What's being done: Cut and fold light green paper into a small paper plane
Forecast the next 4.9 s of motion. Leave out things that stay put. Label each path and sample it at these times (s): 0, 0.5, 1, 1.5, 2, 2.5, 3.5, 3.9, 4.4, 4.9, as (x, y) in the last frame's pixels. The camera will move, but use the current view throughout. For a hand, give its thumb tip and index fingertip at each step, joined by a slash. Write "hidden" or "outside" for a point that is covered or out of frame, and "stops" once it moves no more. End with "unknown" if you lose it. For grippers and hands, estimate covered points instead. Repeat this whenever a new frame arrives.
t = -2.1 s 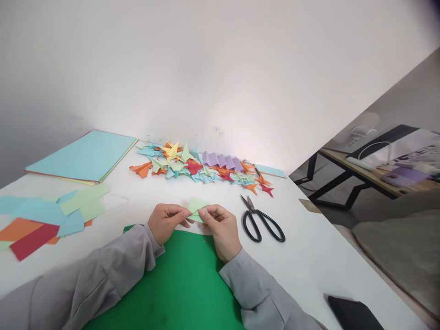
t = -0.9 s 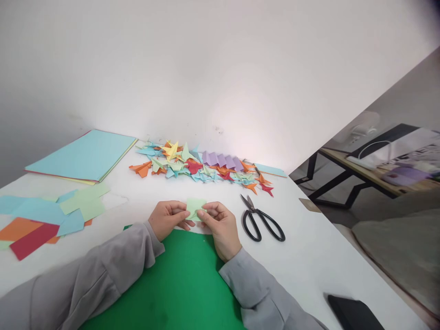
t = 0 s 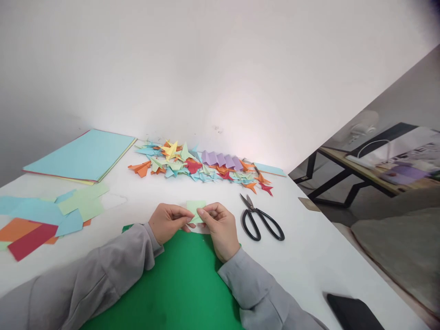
left hand: (196, 219)/(196, 218) (197, 221)/(197, 218) (196, 222)/(196, 217) (194, 224)/(195, 217) (200, 218)/(198, 224) (199, 220)/(195, 226) (200, 217)/(195, 225) (198, 218)/(194, 224) (198, 221)/(194, 227) (200, 221)/(195, 229)
right hand: (198, 208)/(204, 212) (199, 208)/(204, 211) (200, 208)/(205, 210) (201, 208)/(210, 204) (199, 209)/(207, 204) (198, 209)/(201, 208) (199, 208)/(202, 219) (196, 210)/(198, 217) (195, 214)/(194, 220) (198, 209)/(198, 222)

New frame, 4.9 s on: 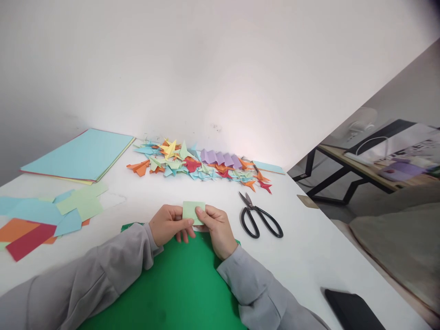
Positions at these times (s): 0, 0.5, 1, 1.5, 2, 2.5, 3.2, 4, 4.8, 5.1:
left hand: (198, 220)/(194, 227) (199, 221)/(193, 227) (197, 219)/(196, 222) (196, 221)/(199, 222) (194, 222)/(202, 219) (195, 215)/(192, 220) (187, 205)/(187, 216) (192, 212)/(193, 203) (188, 208)/(186, 207) (186, 206)/(185, 205)
right hand: (196, 207)/(197, 221) (191, 214)/(194, 225) (197, 206)/(196, 219) (199, 206)/(202, 219) (200, 206)/(202, 217) (200, 208)/(196, 213) (196, 210)/(194, 219) stops

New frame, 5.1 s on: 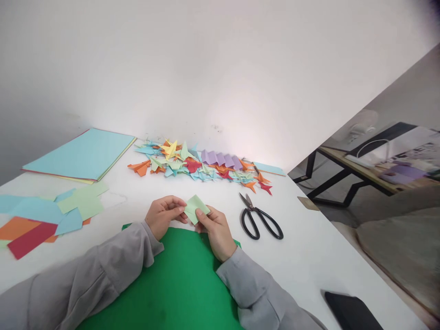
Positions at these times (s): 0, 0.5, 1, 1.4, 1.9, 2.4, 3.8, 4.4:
folded light green paper: (196, 208) (196, 208) (197, 209) (197, 210) (196, 210) (193, 208) (187, 212) (185, 217)
left hand: (187, 206)/(185, 206) (183, 204)/(186, 204) (192, 216)/(190, 208) (190, 214)/(190, 209) (191, 212)/(189, 208) (192, 212)/(184, 202) (185, 203)/(180, 201) (188, 207)/(183, 207)
right hand: (196, 209)/(195, 218) (197, 207)/(197, 219) (194, 212)/(194, 215) (194, 211)/(194, 219) (193, 211)/(192, 218) (196, 209)/(195, 224) (200, 208)/(196, 204) (191, 218)/(190, 214)

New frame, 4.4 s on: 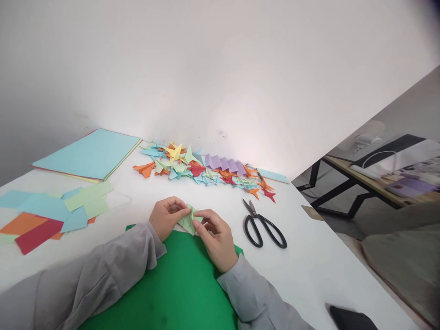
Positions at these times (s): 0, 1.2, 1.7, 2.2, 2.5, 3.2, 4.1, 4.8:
left hand: (192, 210)/(187, 210) (194, 213)/(181, 207) (195, 216)/(194, 211) (194, 213)/(193, 212) (192, 210)/(192, 213) (193, 210)/(193, 212) (196, 217)/(193, 214) (196, 219)/(192, 216)
right hand: (195, 221)/(194, 217) (191, 225)/(198, 211) (192, 219)/(191, 218) (192, 219)/(193, 219) (192, 219)/(193, 220) (192, 220)/(194, 219) (192, 221)/(194, 220) (192, 222)/(194, 228)

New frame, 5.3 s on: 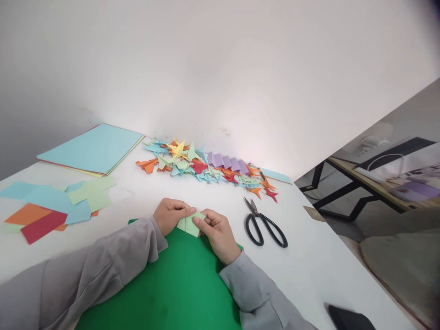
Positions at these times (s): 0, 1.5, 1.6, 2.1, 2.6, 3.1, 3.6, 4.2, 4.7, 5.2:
folded light green paper: (190, 223) (189, 220) (190, 221) (196, 222) (197, 234) (200, 233) (204, 231) (202, 237) (201, 217) (197, 215)
left hand: (198, 209)/(196, 217) (194, 202)/(190, 216) (193, 202)/(188, 216) (198, 209)/(192, 218) (202, 221)/(192, 227) (203, 222)/(196, 229) (202, 227)/(208, 229) (203, 230)/(199, 234) (201, 214)/(198, 217) (199, 213)/(200, 202)
right hand: (194, 218)/(196, 224) (195, 215)/(199, 230) (195, 215)/(201, 232) (202, 211)/(203, 221) (198, 213)/(204, 226) (202, 209)/(206, 225) (206, 209)/(208, 223) (201, 214)/(210, 227) (217, 202)/(208, 216) (200, 213)/(202, 216)

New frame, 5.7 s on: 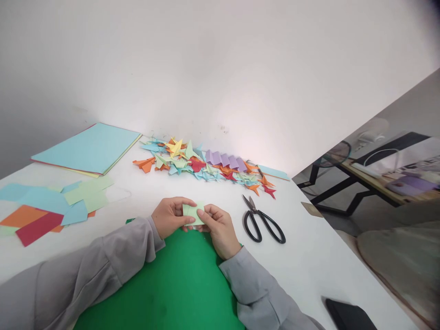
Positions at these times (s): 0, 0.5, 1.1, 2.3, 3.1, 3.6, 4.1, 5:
left hand: (200, 220)/(196, 206) (199, 222)/(199, 210) (201, 225)/(201, 209) (195, 228)/(204, 207) (199, 228)/(205, 208) (200, 227)/(206, 207) (199, 225)/(205, 207) (199, 232)/(205, 212)

